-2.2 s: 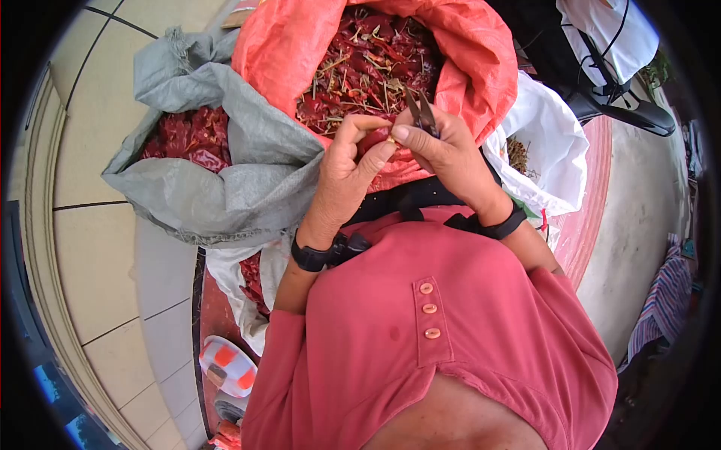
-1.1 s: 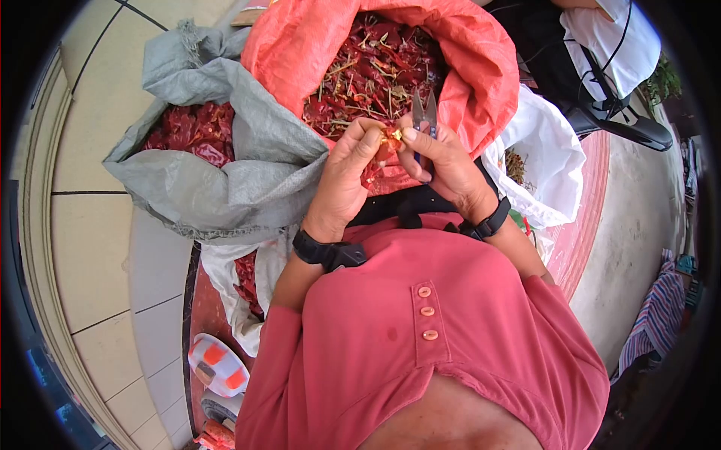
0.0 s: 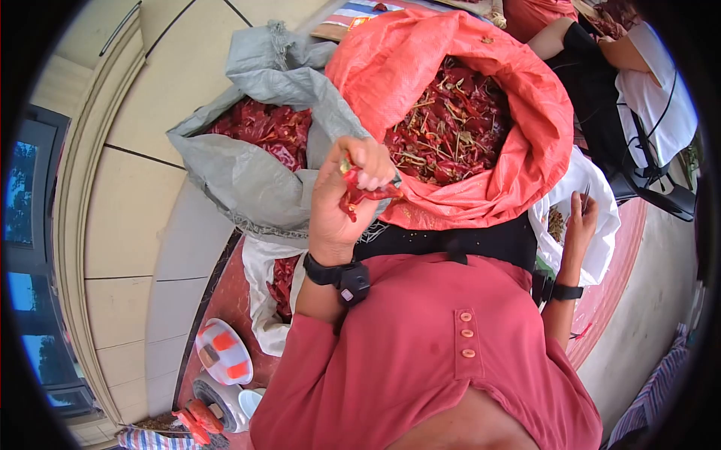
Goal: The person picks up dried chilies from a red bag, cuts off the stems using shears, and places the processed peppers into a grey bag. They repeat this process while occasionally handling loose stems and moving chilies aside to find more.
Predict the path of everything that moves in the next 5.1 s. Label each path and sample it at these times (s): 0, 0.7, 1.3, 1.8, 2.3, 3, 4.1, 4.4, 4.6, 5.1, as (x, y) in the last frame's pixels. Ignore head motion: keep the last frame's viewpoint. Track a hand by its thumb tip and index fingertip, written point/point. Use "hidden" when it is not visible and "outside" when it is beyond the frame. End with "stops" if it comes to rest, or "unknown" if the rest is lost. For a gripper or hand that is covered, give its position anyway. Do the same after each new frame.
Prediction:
small shears with blue handle: (585, 202) (471, 173) (472, 171) (464, 171) (464, 171) hidden hidden (492, 125) (485, 121) (507, 156)
crumpled dried red chili: (359, 190) (427, 176) (436, 187) (434, 191) (435, 191) (441, 177) (247, 157) stops
left hand: (345, 167)/(357, 163) (432, 149)/(435, 147) (434, 156)/(442, 154) (434, 159)/(440, 157) (437, 162)/(444, 161) (449, 176)/(442, 172) (452, 178)/(459, 142) (361, 106)/(345, 81) (364, 114)/(359, 99) (468, 131)/(469, 131)
right hand: (576, 194)/(578, 193) (456, 192)/(467, 166) (455, 187)/(469, 157) (452, 187)/(465, 164) (457, 178)/(458, 177) (463, 174)/(460, 180) (487, 157)/(480, 152) (484, 128)/(499, 124) (481, 126)/(491, 118) (498, 150)/(497, 144)

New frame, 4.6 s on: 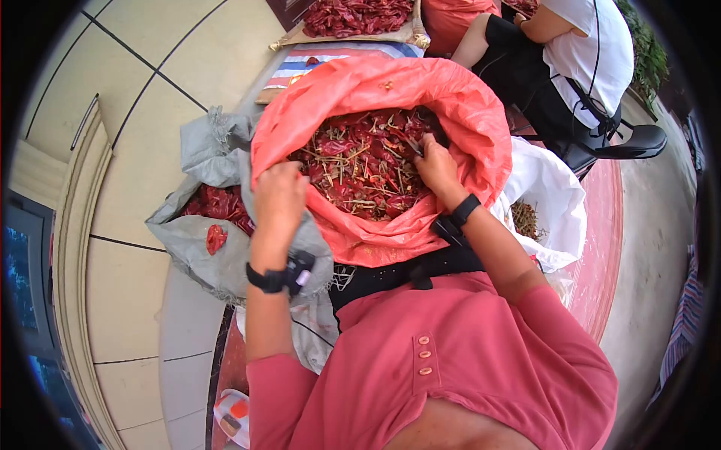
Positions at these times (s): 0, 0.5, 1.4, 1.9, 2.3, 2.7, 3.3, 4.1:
small shears with blue handle: (419, 150) (441, 178) (406, 182) (417, 180) (408, 198) (414, 188) (423, 189) (523, 197)
long dried red chili: hidden (405, 167) (391, 184) (390, 192) (399, 208) (400, 218) (401, 212) (232, 220)
left hand: (303, 181)/(297, 168) (397, 169)/(403, 167) (397, 188)/(388, 169) (398, 195)/(395, 177) (397, 203)/(396, 208) (395, 213)/(392, 219) (390, 210)/(396, 209) (370, 179)/(353, 156)
right hand: (417, 156)/(425, 145) (430, 176)/(429, 170) (392, 181)/(391, 175) (394, 184)/(391, 181) (389, 194)/(390, 192) (393, 193)/(394, 193) (408, 177)/(404, 179) (516, 190)/(513, 187)

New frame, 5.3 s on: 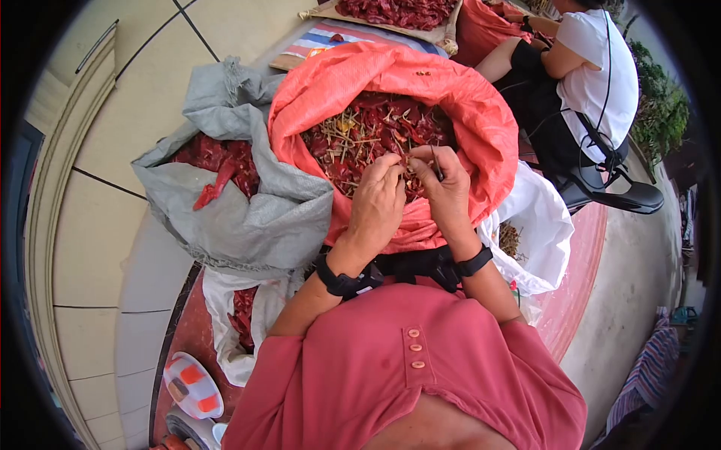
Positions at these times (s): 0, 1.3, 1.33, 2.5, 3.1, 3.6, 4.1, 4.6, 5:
small shears with blue handle: (437, 168) (444, 186) (447, 185) (437, 180) (443, 188) (434, 185) (416, 200) (410, 205) (407, 202)
dried red chili: (409, 174) (430, 185) (433, 183) (402, 181) (408, 197) (397, 201) (394, 193) (394, 199) (393, 198)
left hand: (400, 182)/(400, 168) (207, 203)/(205, 187) (206, 199)/(204, 183) (410, 197)/(399, 154) (411, 202)/(406, 209) (395, 188)/(402, 194) (394, 196)/(398, 194) (394, 202)/(401, 205) (399, 208)/(404, 212)
right hand: (413, 166)/(414, 152) (425, 179)/(423, 176) (428, 179)/(426, 176) (414, 179)/(414, 170) (421, 190)/(420, 190) (424, 189)/(426, 189) (406, 206)/(416, 198) (399, 211)/(413, 207) (396, 209)/(409, 207)

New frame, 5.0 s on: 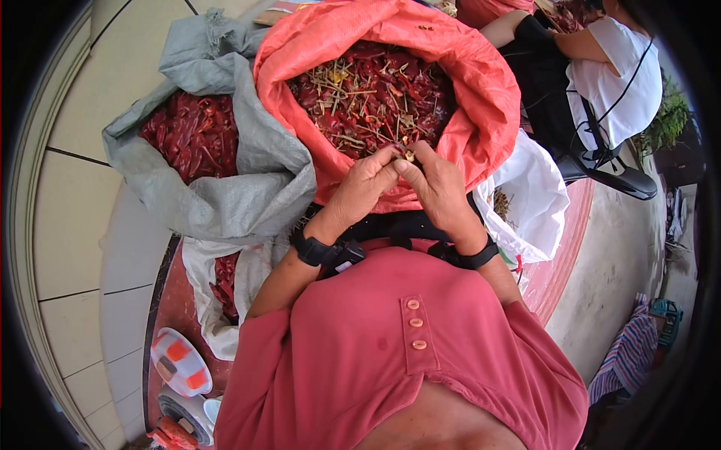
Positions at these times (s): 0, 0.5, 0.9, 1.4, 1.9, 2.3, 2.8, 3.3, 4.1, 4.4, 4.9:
small shears with blue handle: (410, 156) (404, 153) (500, 164) (505, 198) (496, 206) (493, 180) (485, 181) (454, 138) (433, 116) (410, 134) (429, 131)
dried red chili: (394, 152) (395, 151) (352, 164) hidden hidden hidden hidden hidden hidden hidden hidden
dark red dried chili: hidden hidden hidden hidden hidden hidden hidden (405, 114) (393, 127) (388, 128) (392, 142)
left hand: (402, 163)/(405, 168) (402, 159)/(404, 166) (361, 169)/(365, 160) (347, 178)/(347, 142) (397, 106)/(399, 100) (388, 120)/(390, 106) (376, 115)/(370, 115) (398, 150)/(395, 148) (410, 139)/(391, 107) (401, 131)/(401, 119) (405, 147)/(403, 143)
right hand: (398, 164)/(411, 162) (400, 161)/(408, 164) (516, 147)/(491, 151) (520, 174)/(518, 179) (513, 178)/(509, 181) (489, 164)/(481, 167) (477, 170)/(470, 174) (444, 124)/(428, 125) (404, 114)/(405, 115) (404, 122)/(402, 114) (415, 117)/(413, 121)

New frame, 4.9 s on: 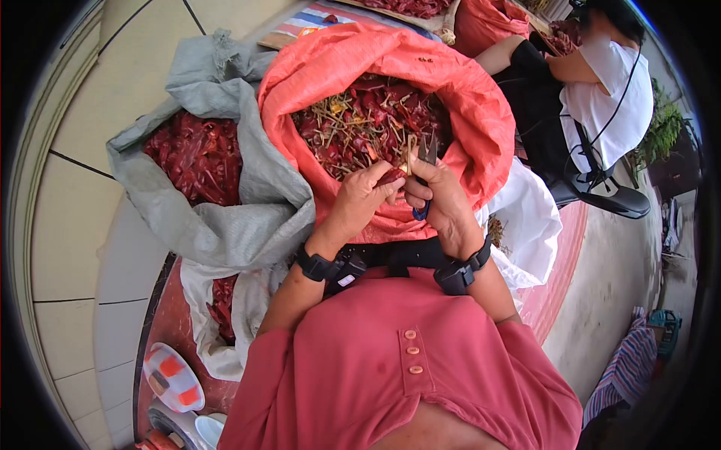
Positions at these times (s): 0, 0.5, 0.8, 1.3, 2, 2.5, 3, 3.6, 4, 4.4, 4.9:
small shears with blue handle: (426, 166) (422, 188) (428, 186) (539, 205) (476, 195) (470, 201) (413, 172) (461, 175) (509, 201) (449, 178) (443, 194)
dark red dried chili: (391, 177) (393, 187) (389, 187) (341, 189) hidden hidden hidden hidden hidden hidden hidden
small dried red chili: hidden hidden hidden hidden hidden (349, 152) (372, 154) (372, 157) (391, 166) (411, 177) (406, 184)
left hand: (403, 182)/(401, 177) (405, 192)/(403, 196) (397, 190)/(403, 187) (348, 199)/(353, 161) (373, 155)/(381, 139) (349, 157)/(347, 140) (364, 154)/(365, 149) (359, 157)/(369, 149) (373, 160)/(382, 157) (401, 186)/(399, 169) (412, 193)/(413, 171)
right hand: (413, 153)/(411, 157) (416, 166)/(409, 175) (433, 158)/(420, 163) (532, 197)/(534, 194) (463, 193)/(461, 189) (454, 200)/(452, 196) (392, 174)/(390, 170) (446, 169)/(446, 165) (500, 193)/(500, 189) (425, 175)/(421, 169) (416, 186)/(422, 180)

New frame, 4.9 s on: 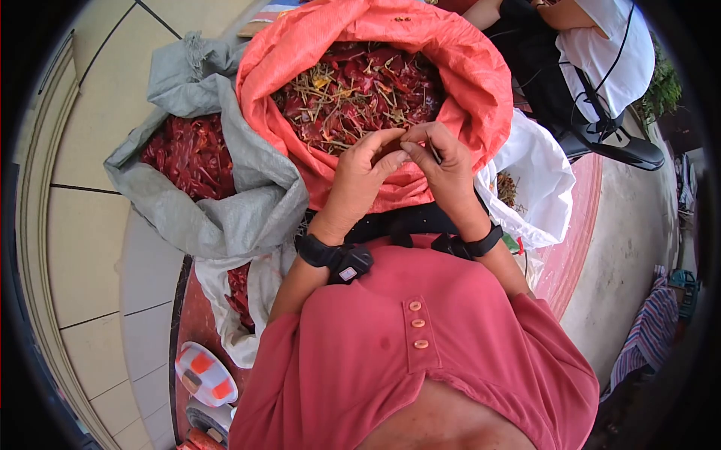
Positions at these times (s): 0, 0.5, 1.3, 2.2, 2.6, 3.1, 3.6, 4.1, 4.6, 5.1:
small shears with blue handle: (434, 152) (434, 153) (452, 149) (408, 162) (407, 167) (408, 170) (443, 150) (392, 134) (426, 113) (407, 122)
small dried red chili: (393, 146) (400, 146) (393, 149) (390, 160) (391, 165) (399, 172) (311, 144) hidden hidden hidden
broad dried red chili: hidden hidden hidden hidden hidden hidden hidden hidden (383, 116) (369, 131)
left hand: (401, 155)/(400, 132) (403, 153)/(403, 144) (390, 154)/(390, 139) (387, 164)/(391, 158) (389, 170)/(391, 169) (396, 172)/(399, 170) (304, 151)/(304, 139) (315, 184)/(314, 166) (378, 128)/(360, 106) (375, 134)/(366, 115)
right hand: (404, 148)/(409, 141) (415, 136)/(420, 134) (457, 153)/(449, 151) (396, 177)/(406, 152) (397, 183)/(408, 155) (405, 182)/(408, 168) (424, 147)/(424, 148) (398, 144)/(397, 131) (399, 121)/(405, 113) (383, 124)/(376, 116)

